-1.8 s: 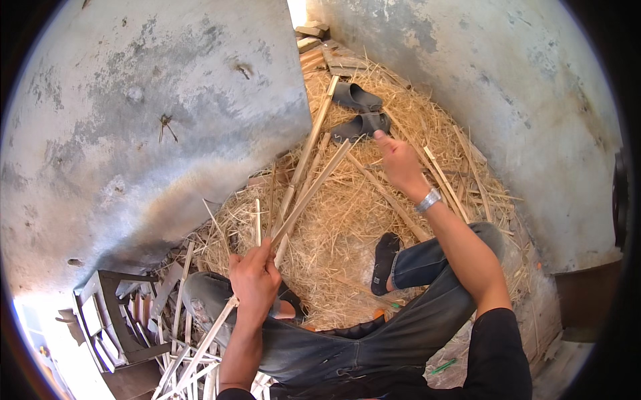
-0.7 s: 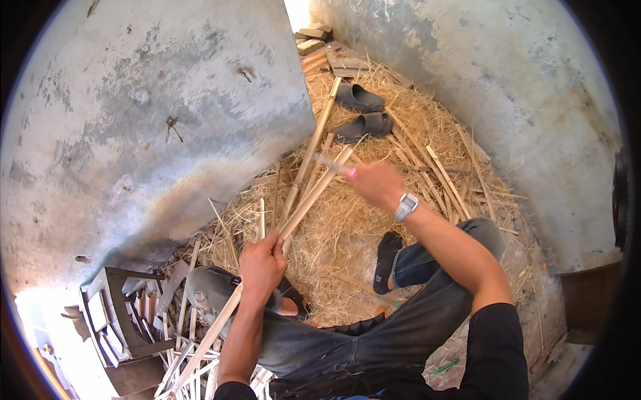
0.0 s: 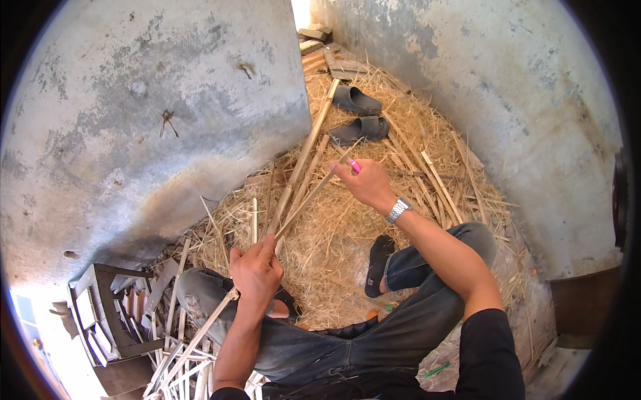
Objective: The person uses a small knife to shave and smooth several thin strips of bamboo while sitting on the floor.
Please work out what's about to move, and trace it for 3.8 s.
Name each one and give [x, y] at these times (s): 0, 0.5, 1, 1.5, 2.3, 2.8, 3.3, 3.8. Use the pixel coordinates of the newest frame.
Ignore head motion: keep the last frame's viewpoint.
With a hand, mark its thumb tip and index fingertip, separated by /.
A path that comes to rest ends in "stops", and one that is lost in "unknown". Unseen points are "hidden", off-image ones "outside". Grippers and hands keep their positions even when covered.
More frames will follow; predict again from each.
long bamboo strip: [237, 290] [239, 288] [233, 290] [238, 289] [185, 118] [399, 42] [456, 34] [432, 162]
small knife with pink handle: [354, 164] [320, 219] [342, 180] [350, 182] [357, 223] [384, 169] [421, 135] [396, 281]
left hand: [268, 253]/[272, 238] [266, 253]/[271, 234] [259, 257]/[266, 240] [270, 266]/[281, 247] [318, 250]/[291, 224] [345, 252]/[362, 239] [324, 270]/[339, 266] [373, 197]/[378, 179]
right hand: [331, 166]/[361, 183] [315, 221]/[337, 230] [338, 188]/[354, 191] [333, 199]/[362, 193] [331, 241]/[356, 236] [361, 167]/[360, 187] [391, 137]/[377, 158] [378, 292]/[369, 301]

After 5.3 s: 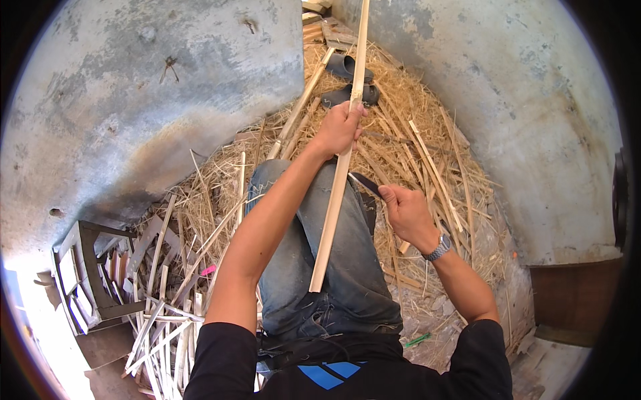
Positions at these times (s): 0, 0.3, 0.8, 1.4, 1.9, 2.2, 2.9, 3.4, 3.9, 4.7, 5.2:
long bamboo strip: [357, 100] [352, 105] [342, 102] [336, 104] [334, 96] [331, 97] [329, 97] [328, 100] [322, 98] stops
small knife with pink handle: [378, 190] [362, 218] [353, 257] [359, 233] [360, 253] [362, 222] [356, 243] [359, 228] [361, 256] [359, 297] [364, 232]
left hand: [362, 104]/[364, 117] [359, 104]/[362, 117] [349, 95]/[354, 108] [344, 98]/[348, 110] [340, 92]/[345, 104] [337, 92]/[343, 104] [336, 92]/[342, 104] [334, 92]/[340, 104] [329, 92]/[335, 103] stops
right hand: [379, 189]/[386, 205] [364, 215]/[378, 228] [355, 252]/[369, 260] [360, 234]/[371, 242] [362, 251]/[372, 258] [366, 220]/[377, 232] [360, 240]/[369, 249] [360, 236]/[371, 245] [363, 254]/[372, 260] [361, 291]/[374, 294] [362, 234]/[382, 245]

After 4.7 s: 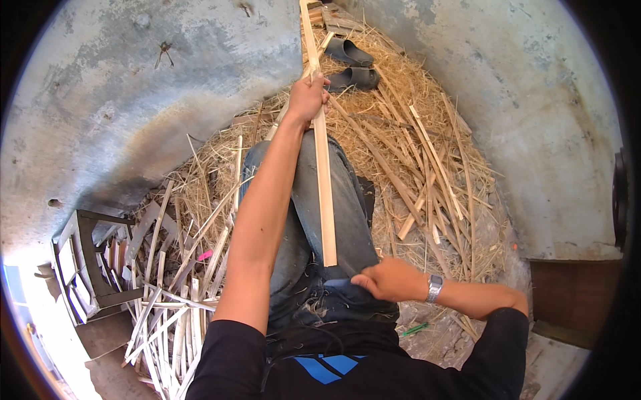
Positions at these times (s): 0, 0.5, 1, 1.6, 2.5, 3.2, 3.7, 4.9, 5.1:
small knife with pink handle: [354, 283] [359, 214] [339, 209] [359, 240] [349, 266] [339, 235] [361, 187] [347, 237] [347, 270]
left hand: [323, 73]/[330, 85] [321, 73]/[332, 84] [306, 71]/[317, 83] [305, 68]/[316, 79] [302, 72]/[313, 84] [313, 69]/[322, 87] [318, 75]/[324, 92] [325, 73]/[326, 94] [323, 71]/[324, 95]
right hand: [356, 276]/[370, 280] [357, 216]/[378, 229] [338, 210]/[353, 224] [358, 241]/[376, 249] [344, 264]/[366, 267] [336, 238]/[358, 246] [358, 190]/[379, 203] [347, 239]/[371, 244] [346, 271]/[371, 270]

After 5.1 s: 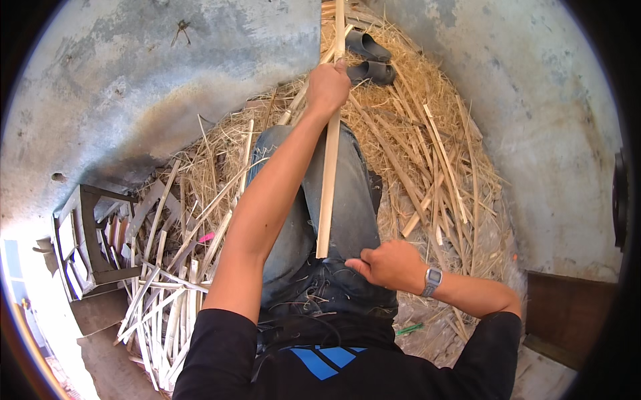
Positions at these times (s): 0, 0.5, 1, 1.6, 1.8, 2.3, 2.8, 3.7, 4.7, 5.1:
long bamboo strip: [340, 65] [335, 65] [335, 64] [334, 65] [335, 64] [333, 64] [333, 64] [336, 16] [331, 47] [321, 55]
small knife with pink handle: [351, 262] [362, 216] [346, 238] [367, 224] [365, 224] [353, 265] [359, 229] [335, 237] [362, 112] [350, 101]
left hand: [342, 60]/[340, 84] [339, 61]/[340, 85] [338, 59]/[340, 87] [337, 60]/[338, 86] [339, 60]/[337, 85] [337, 60]/[336, 84] [337, 60]/[334, 83] [337, 10]/[344, 41] [337, 52]/[353, 63] [332, 123]/[336, 108]
right hand: [350, 263]/[374, 264] [345, 233]/[370, 229] [337, 259]/[356, 247] [362, 226]/[380, 237] [362, 227]/[381, 240] [352, 263]/[378, 267] [358, 234]/[380, 245] [320, 256]/[337, 244] [340, 126]/[341, 132] [326, 111]/[327, 115]

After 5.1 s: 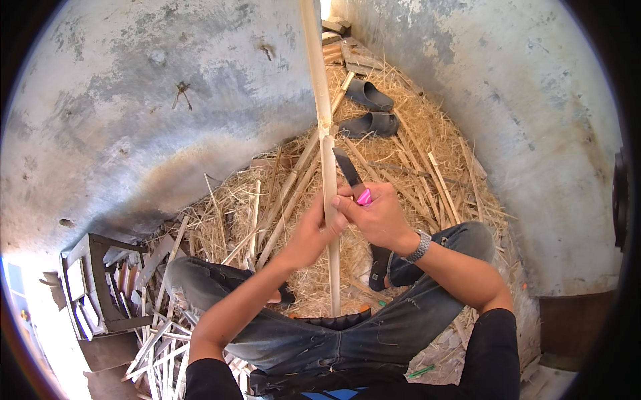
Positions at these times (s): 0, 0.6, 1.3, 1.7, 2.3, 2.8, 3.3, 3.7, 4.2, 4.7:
long bamboo strip: [327, 135] [369, 136] [369, 117] [370, 130] [371, 132] [374, 127] [362, 120] [362, 114] [354, 111] [356, 121]
small knife with pink handle: [358, 186] [378, 167] [370, 181] [393, 159] [392, 167] [384, 176] [369, 191] [344, 234] [356, 210] [382, 180]
left hand: [341, 211]/[343, 189] [335, 239]/[340, 221] [334, 227]/[334, 205] [336, 228]/[335, 204] [332, 228]/[334, 210] [323, 213]/[331, 206] [318, 206]/[328, 201] [317, 204]/[326, 196] [313, 200]/[323, 196] [314, 201]/[332, 216]
right hand: [334, 200]/[335, 200] [378, 166]/[391, 187] [370, 187]/[371, 203] [400, 172]/[389, 143] [398, 177]/[388, 149] [388, 190]/[374, 167] [373, 203]/[361, 177] [358, 232]/[338, 215] [361, 230]/[340, 209] [382, 187]/[378, 160]

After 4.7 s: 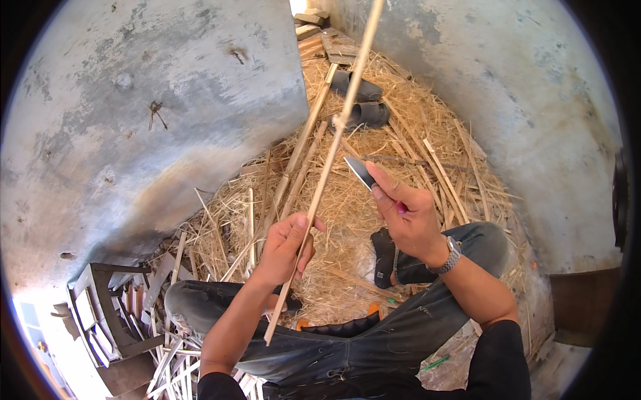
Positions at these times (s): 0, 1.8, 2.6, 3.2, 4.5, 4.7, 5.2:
long bamboo strip: [342, 122] [356, 120] [344, 115] [341, 119] [314, 170] [299, 214] [315, 224]
small knife with pink handle: [376, 187] [346, 222] [310, 312] [379, 206] [379, 202] [388, 197] [393, 190]
left hand: [303, 216]/[325, 228] [313, 214]/[325, 238] [310, 208]/[305, 234] [324, 220]/[312, 237] [328, 236]/[330, 233] [309, 240]/[308, 238] [318, 235]/[318, 219]
right hand: [376, 194]/[369, 165] [357, 227]/[346, 200] [337, 298]/[306, 292] [357, 221]/[355, 198] [368, 209]/[371, 211] [379, 201]/[371, 184] [387, 194]/[385, 187]

